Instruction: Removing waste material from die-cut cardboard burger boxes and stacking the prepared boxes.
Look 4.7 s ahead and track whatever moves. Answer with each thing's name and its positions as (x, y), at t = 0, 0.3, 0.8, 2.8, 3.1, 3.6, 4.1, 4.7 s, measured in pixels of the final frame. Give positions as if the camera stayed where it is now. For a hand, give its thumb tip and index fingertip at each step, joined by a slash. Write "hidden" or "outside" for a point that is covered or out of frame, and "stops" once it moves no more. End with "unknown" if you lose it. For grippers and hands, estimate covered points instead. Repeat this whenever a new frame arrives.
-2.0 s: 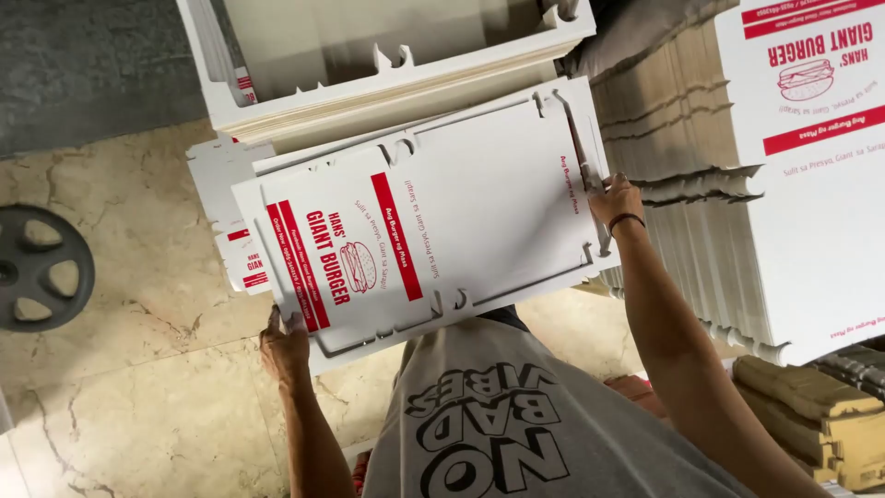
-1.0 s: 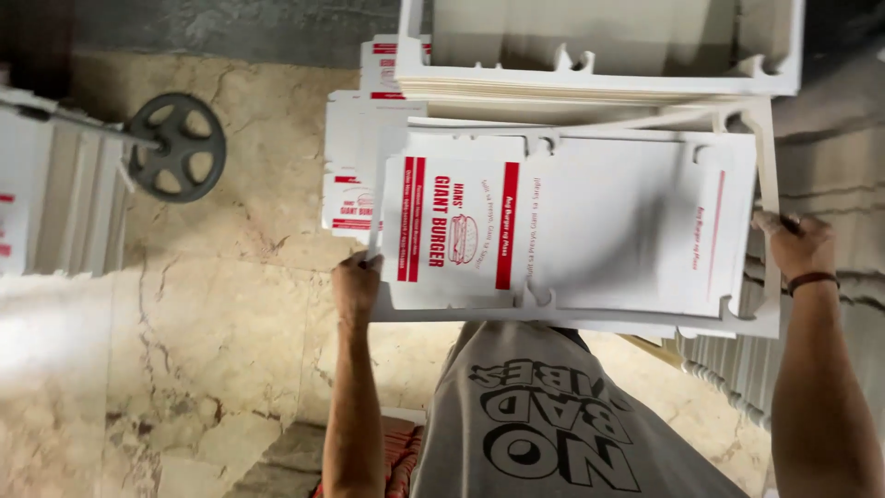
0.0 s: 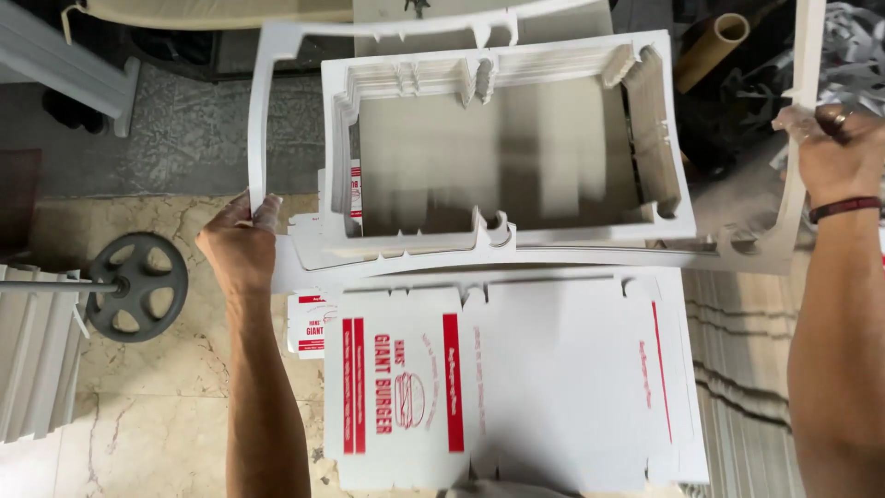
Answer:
white cardboard waste frame: (532, 138) (503, 138) (487, 148) (472, 144) stops
printed burger box blank: (501, 380) (501, 380) (501, 380) (501, 380) (489, 383) (467, 374) (677, 442) outside
left hand: (273, 196)/(265, 192) (340, 191)/(323, 191) (375, 262)/(389, 221) (382, 257)/(390, 221) (343, 389)/(322, 376) unknown
right hand: (782, 117)/(803, 136) (664, 136)/(684, 134) (624, 251)/(629, 208) (632, 145)/(691, 179) (655, 387)/(681, 368) (630, 410)/(639, 416) outside outside

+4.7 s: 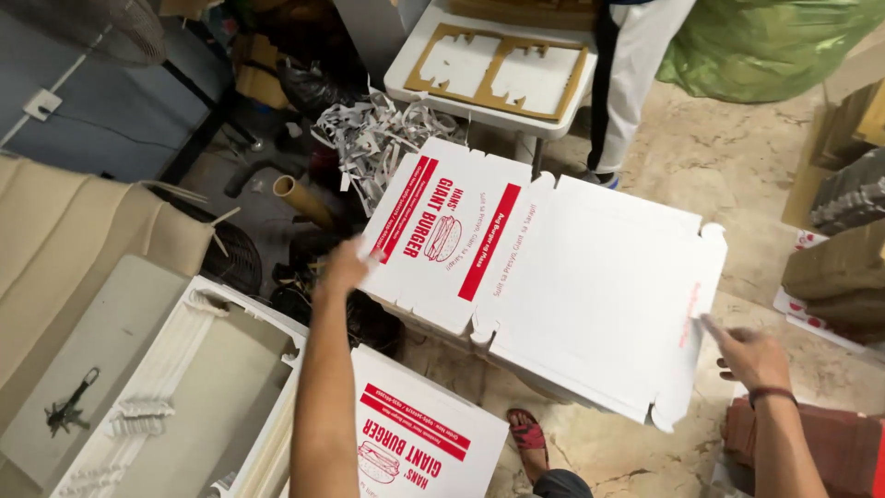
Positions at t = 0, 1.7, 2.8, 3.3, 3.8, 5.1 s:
printed burger box blank: (539, 277) (395, 438) stops
die-cut burger box sheet with border: (415, 436) (415, 436) (415, 474) (407, 479) (397, 482) outside
left hand: (370, 244)/(358, 224) outside outside outside outside outside
right hand: (705, 313)/(717, 338) (525, 377)/(521, 371) (472, 414)/(480, 402) (426, 447)/(458, 409) (445, 422)/(451, 421) outside/(364, 489)

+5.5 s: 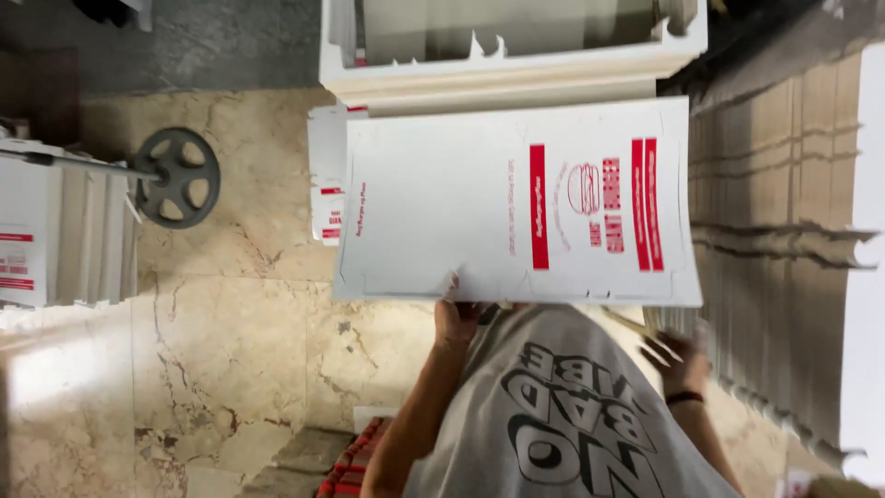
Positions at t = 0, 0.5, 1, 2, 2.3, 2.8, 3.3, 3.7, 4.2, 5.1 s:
die-cut burger box sheet with border: (514, 205) (509, 208) (500, 224) (497, 222) (514, 211) (521, 209) (490, 224) (488, 214) (496, 230) (506, 223)
left hand: (457, 274)/(463, 273) (357, 276)/(358, 264) (343, 291)/(336, 268) (522, 260)/(502, 219) (633, 280)/(617, 215) (625, 272)/(616, 206) (594, 166)/(598, 141) (600, 203)/(622, 173) (598, 225)/(615, 198) (519, 251)/(544, 208)
right hand: (714, 311)/(676, 319) (657, 278)/(642, 268) (648, 307)/(637, 296) (660, 312)/(649, 303) (660, 305)/(641, 327) (661, 302)/(635, 327) (679, 215)/(664, 241) (658, 181)/(662, 211) (679, 146)/(676, 159) (716, 105)/(724, 107)

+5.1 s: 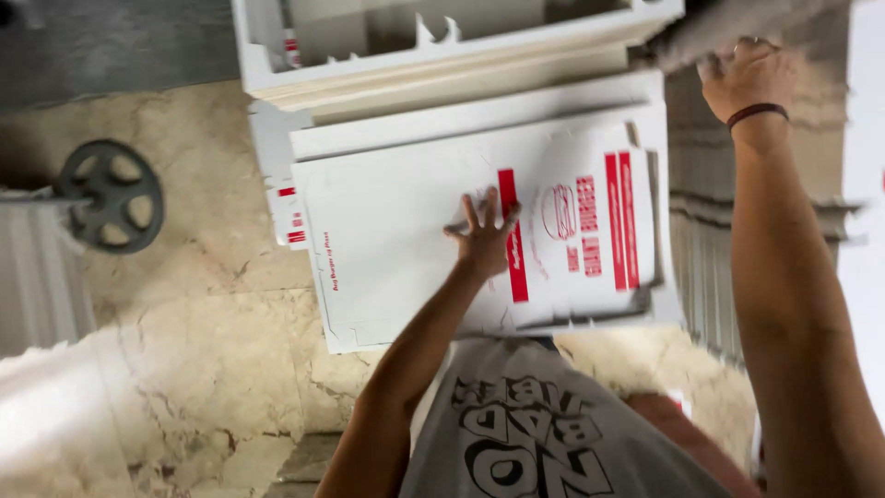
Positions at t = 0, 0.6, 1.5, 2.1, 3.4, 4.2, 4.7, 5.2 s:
die-cut burger box sheet with border: (481, 228) (481, 226) (486, 221) (485, 232) (507, 225) (482, 250) (487, 233) (467, 250)
left hand: (499, 255)/(520, 205) (475, 314)/(520, 320) (474, 302)/(521, 300) (502, 313)/(541, 280) (486, 298)/(529, 273) (356, 328)/(403, 300) (360, 335)/(402, 295) (341, 333)/(397, 297)
right hand: (695, 75)/(703, 76) (504, 323)/(500, 335) (508, 317)/(515, 320) (512, 315)/(497, 343) (511, 316)/(509, 332) (371, 364)/(381, 354) (368, 353)/(377, 371) (348, 349)/(357, 341)

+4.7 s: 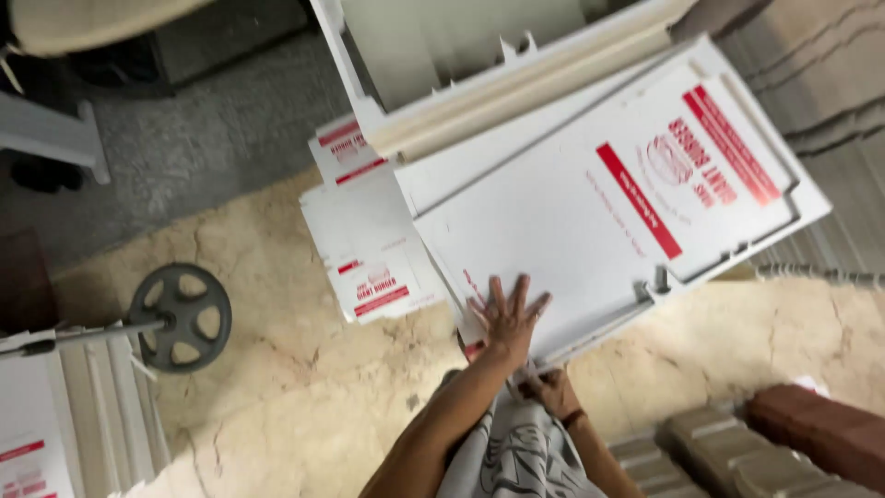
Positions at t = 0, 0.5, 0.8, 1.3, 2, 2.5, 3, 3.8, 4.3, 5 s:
die-cut burger box sheet with border: (615, 214) (611, 228) (609, 238) (618, 216) (624, 238) (636, 267) (765, 200) (604, 209) (603, 194) (575, 213)
left hand: (518, 349)/(548, 297) (505, 347)/(550, 297) (506, 346)/(551, 294) (530, 218)/(527, 177) (581, 167)/(554, 166) (605, 196)/(597, 192) (614, 197)/(625, 171) (520, 345)/(506, 326) (459, 349)/(425, 379) (458, 368)/(443, 356)
right hand: (521, 373)/(534, 391) (512, 366)/(512, 360) (515, 379)/(527, 344) (536, 380)/(526, 385) (606, 346)/(600, 342) (628, 371)/(621, 360) (743, 345)/(738, 349) (627, 113)/(628, 99) (628, 101)/(627, 60) (785, 231)/(789, 223)

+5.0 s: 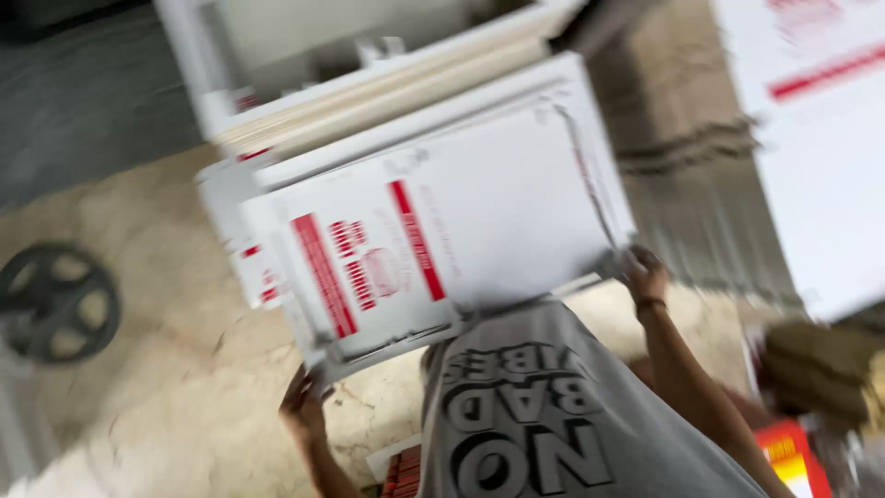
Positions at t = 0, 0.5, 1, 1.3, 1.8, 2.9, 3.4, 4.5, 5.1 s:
left hand: (318, 381)/(308, 368) (326, 387)/(312, 364) (327, 387)/(312, 363) (327, 382)/(313, 367) (313, 390)/(300, 364) (335, 376)/(318, 358) (337, 373)/(338, 369) (314, 319)/(279, 313) (373, 175)/(381, 162)
right hand: (625, 253)/(632, 244) (644, 260)/(652, 259) (631, 262)/(634, 256) (670, 249)/(676, 241) (624, 261)/(626, 251) (613, 140)/(612, 153) (597, 125)/(596, 128) (570, 117)/(588, 101) (583, 112)/(590, 96)

